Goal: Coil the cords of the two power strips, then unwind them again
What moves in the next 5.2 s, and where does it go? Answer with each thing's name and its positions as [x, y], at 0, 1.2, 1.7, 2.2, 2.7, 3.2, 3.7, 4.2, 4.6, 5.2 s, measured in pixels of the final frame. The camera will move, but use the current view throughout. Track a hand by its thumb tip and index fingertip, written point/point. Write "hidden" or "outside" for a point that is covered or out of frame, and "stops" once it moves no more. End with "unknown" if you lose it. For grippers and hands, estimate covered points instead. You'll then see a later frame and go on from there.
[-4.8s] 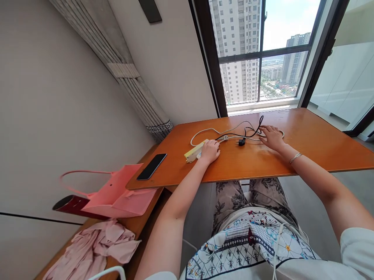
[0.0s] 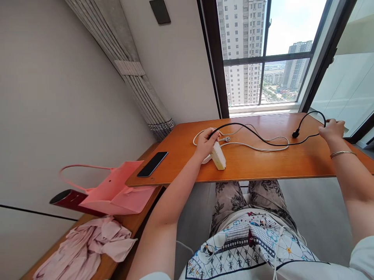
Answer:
yellowish power strip with black cord: [218, 156] [221, 155] [233, 156] [232, 156] [235, 159] [233, 158] [238, 170] [242, 163] [236, 158] [245, 166]
left hand: [220, 131]/[218, 138] [230, 126]/[228, 134] [246, 124]/[247, 129] [241, 120]/[246, 122] [246, 120]/[249, 138] [244, 116]/[240, 135] [230, 115]/[228, 131] [221, 110]/[223, 129] [217, 108]/[225, 125] [242, 121]/[238, 133]

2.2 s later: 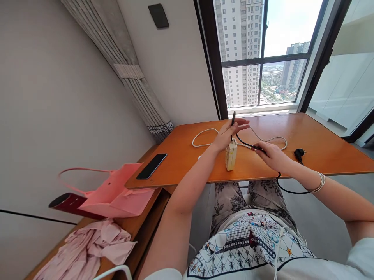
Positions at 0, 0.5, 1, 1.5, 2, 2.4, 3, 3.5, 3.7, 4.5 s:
yellowish power strip with black cord: [231, 156] [234, 159] [232, 159] [237, 171] [240, 163] [234, 158] [243, 166] [240, 172] [238, 174] [239, 168]
left hand: [239, 121]/[244, 122] [243, 120]/[247, 138] [242, 117]/[238, 136] [228, 116]/[226, 132] [219, 112]/[221, 130] [214, 110]/[223, 126] [240, 121]/[236, 133] [240, 119]/[236, 137] [233, 118]/[230, 136] [215, 112]/[223, 131]
right hand: [255, 151]/[250, 150] [244, 126]/[240, 120] [248, 126]/[246, 128] [251, 125]/[246, 130] [250, 136]/[244, 143] [258, 152]/[252, 143] [244, 154]/[241, 154] [238, 130]/[237, 125] [242, 128]/[239, 129] [244, 148]/[240, 142]

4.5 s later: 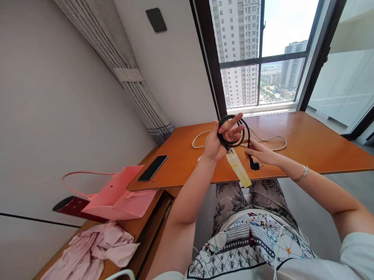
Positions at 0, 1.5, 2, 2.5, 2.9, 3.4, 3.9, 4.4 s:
yellowish power strip with black cord: [238, 168] [240, 178] [241, 173] [244, 170] [259, 138] [250, 133] [253, 135] [255, 137]
left hand: [214, 113]/[222, 132] [240, 127]/[234, 140] [225, 120]/[227, 134] [209, 114]/[216, 129] [224, 122]/[226, 137] [229, 126]/[229, 140] [249, 142]/[242, 139] [250, 144]/[246, 142]
right hand: [243, 148]/[240, 142] [244, 131]/[238, 110] [250, 131]/[241, 133] [240, 174]/[240, 162] [257, 145]/[248, 137] [255, 129]/[248, 130] [252, 132]/[251, 132] [253, 142]/[253, 141]

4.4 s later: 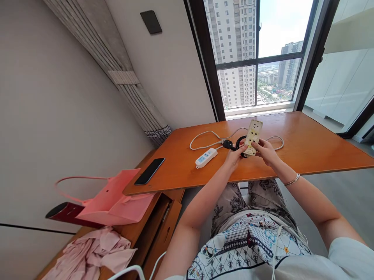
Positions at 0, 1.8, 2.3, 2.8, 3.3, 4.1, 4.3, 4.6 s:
yellowish power strip with black cord: [252, 138] hidden hidden hidden [295, 125] [290, 122] stops
left hand: [247, 144]/[243, 143] [242, 152]/[239, 152] [243, 154]/[240, 154] [244, 154]/[241, 155] [245, 156]/[242, 156] [246, 157]/[243, 156] [245, 156]/[242, 156] [242, 155]/[240, 155]

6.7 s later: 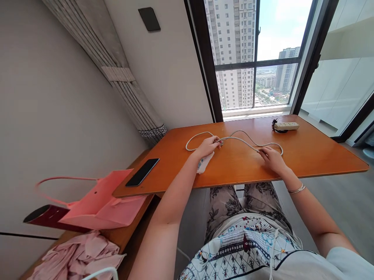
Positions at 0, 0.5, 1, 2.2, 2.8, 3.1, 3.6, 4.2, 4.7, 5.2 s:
white power strip with blue sockets: [205, 162] [236, 165] [243, 162] [234, 194] [233, 188] [235, 178] [229, 170] [224, 179] [215, 182] [215, 210]
left hand: [220, 143]/[222, 145] [230, 133]/[230, 139] [244, 148]/[249, 142] [238, 145]/[241, 155] [223, 135]/[223, 146] [215, 131]/[221, 142] [221, 141]/[220, 142] [239, 157]/[237, 153] [231, 152]/[232, 152] [225, 163]/[226, 168]
right hand: [259, 151]/[257, 153] [247, 145]/[243, 146] [241, 164]/[238, 155] [247, 137]/[239, 140] [244, 162]/[242, 158] [237, 177]/[233, 170] [250, 164]/[241, 160] [237, 166]/[240, 154] [246, 158]/[242, 159] [243, 144]/[227, 144]

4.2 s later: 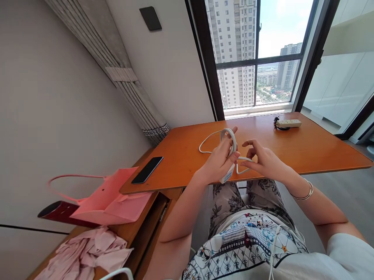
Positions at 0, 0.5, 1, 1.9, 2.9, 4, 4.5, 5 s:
white power strip with blue sockets: [228, 173] [219, 176] [221, 201] [229, 186] [231, 182] [238, 192] [233, 199] [234, 198]
left hand: [242, 153]/[239, 149] [234, 148]/[234, 148] [228, 158]/[229, 164] [232, 143]/[239, 154] [193, 125]/[202, 145] [234, 148]/[243, 161] [239, 149]/[237, 161] [228, 135]/[239, 154]
right hand: [240, 162]/[242, 151] [249, 154]/[244, 155] [246, 140]/[230, 141] [245, 136]/[242, 143] [247, 157]/[245, 156] [235, 158]/[233, 144] [242, 157]/[237, 147] [247, 144]/[241, 148]

